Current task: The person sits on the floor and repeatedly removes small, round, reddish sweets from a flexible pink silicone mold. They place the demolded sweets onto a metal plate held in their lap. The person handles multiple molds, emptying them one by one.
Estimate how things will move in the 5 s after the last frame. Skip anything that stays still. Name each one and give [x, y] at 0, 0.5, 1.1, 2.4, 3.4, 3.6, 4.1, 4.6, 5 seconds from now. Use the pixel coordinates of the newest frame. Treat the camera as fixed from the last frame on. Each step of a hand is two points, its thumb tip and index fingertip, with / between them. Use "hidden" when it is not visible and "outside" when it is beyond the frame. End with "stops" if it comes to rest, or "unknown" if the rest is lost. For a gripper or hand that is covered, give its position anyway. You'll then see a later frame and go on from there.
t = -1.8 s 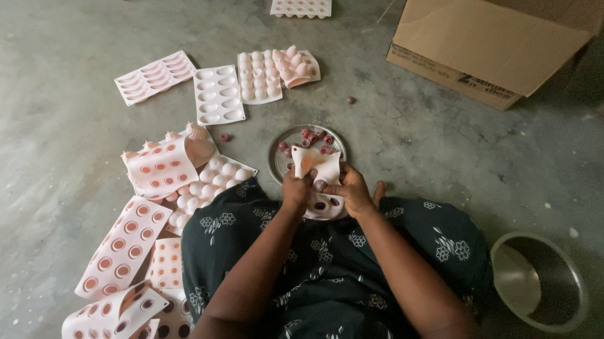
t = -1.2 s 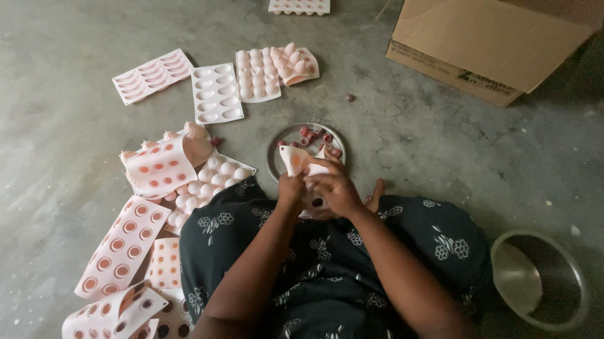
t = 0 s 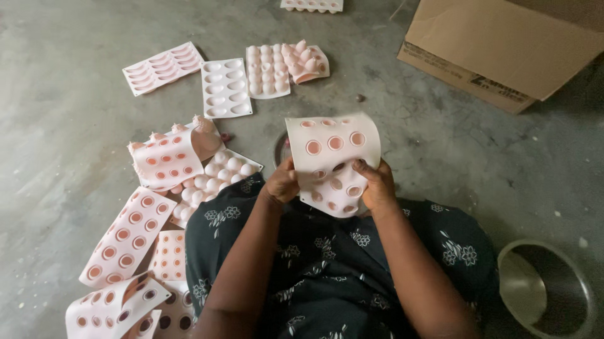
pink silicone mold with round cavities: [334, 162] [327, 184] [326, 186] [316, 177] [324, 176] [324, 174] [325, 184] [323, 190] [327, 191]
small round reddish sweet: [338, 168] [337, 176] [335, 182] [358, 177] hidden hidden hidden hidden hidden
small round reddish sweet: [320, 174] [319, 173] [317, 172] [315, 168] [334, 178] [329, 178] [326, 183] [329, 182] [337, 175]
left hand: [295, 174]/[315, 151] [331, 184]/[326, 161] [325, 172]/[319, 153] [306, 165]/[304, 154] [327, 169]/[324, 166] [323, 169]/[322, 167] [318, 176]/[319, 164] [320, 173]/[319, 169] [322, 170]/[320, 170]
right hand: [354, 163]/[356, 149] [333, 177]/[336, 166] [334, 188]/[333, 169] [365, 165]/[356, 170] [334, 181]/[352, 146] [335, 183]/[347, 145] [328, 189]/[341, 144] [339, 180]/[323, 159] [338, 176]/[337, 161]

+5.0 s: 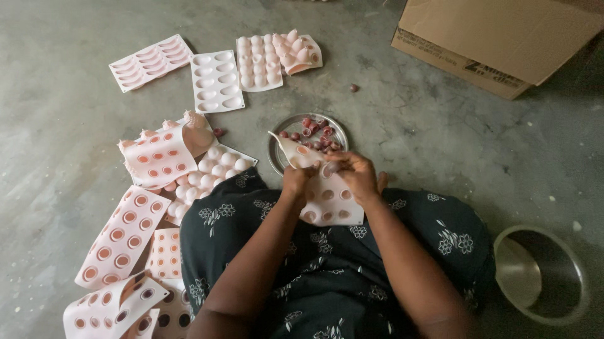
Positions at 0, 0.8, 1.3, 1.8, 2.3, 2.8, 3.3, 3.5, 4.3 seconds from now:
pink silicone mold with round cavities: [324, 183] [322, 178] [327, 160] [323, 154] [322, 164] [322, 158] [321, 162] [325, 176] [330, 169]
left hand: [318, 162]/[316, 162] [315, 159]/[318, 161] [320, 155]/[324, 158] [314, 152]/[318, 149] [309, 155]/[311, 151] [315, 156]/[315, 154] [322, 161]/[323, 158] [311, 156]/[309, 154] [306, 147]/[318, 145]
right hand: [335, 167]/[333, 152] [335, 176]/[340, 149] [327, 166]/[348, 139] [328, 169]/[352, 125] [324, 170]/[361, 131] [321, 173]/[326, 158] [335, 169]/[331, 165] [359, 162]/[356, 157] [333, 185]/[329, 163]

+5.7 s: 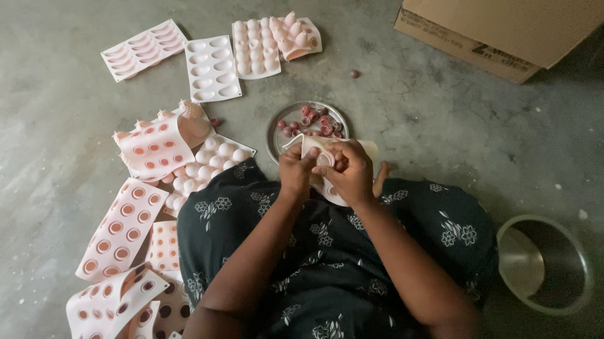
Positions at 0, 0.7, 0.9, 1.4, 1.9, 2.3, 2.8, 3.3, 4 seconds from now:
pink silicone mold with round cavities: [327, 164] [330, 164] [334, 159] [328, 162] [310, 158] [312, 154] [339, 150] [317, 153] [304, 150]
left hand: [316, 148]/[317, 151] [326, 156]/[330, 150] [322, 156]/[330, 146] [312, 147]/[322, 142] [283, 136]/[291, 131] [279, 132]/[287, 128] [325, 154]/[321, 144] [306, 146]/[305, 138] [308, 151]/[293, 131]
right hand: [315, 168]/[327, 148] [334, 172]/[340, 152] [334, 176]/[329, 157] [327, 172]/[328, 158] [371, 150]/[375, 143] [359, 146]/[340, 144] [350, 156]/[353, 143] [324, 177]/[324, 156] [329, 158]/[342, 136]

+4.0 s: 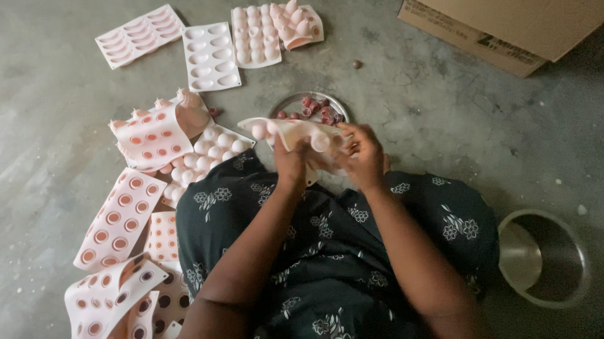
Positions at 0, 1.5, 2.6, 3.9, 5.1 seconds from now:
pink silicone mold with round cavities: [302, 139] [323, 144] [305, 148] [292, 135] [347, 138]
left hand: [306, 140]/[290, 120] [333, 147]/[325, 139] [315, 147]/[304, 131] [293, 137]/[286, 124] [323, 141]/[329, 143]
right hand: [328, 148]/[341, 126] [338, 146]/[337, 142] [326, 154]/[331, 126] [347, 144]/[340, 150] [329, 152]/[336, 137]

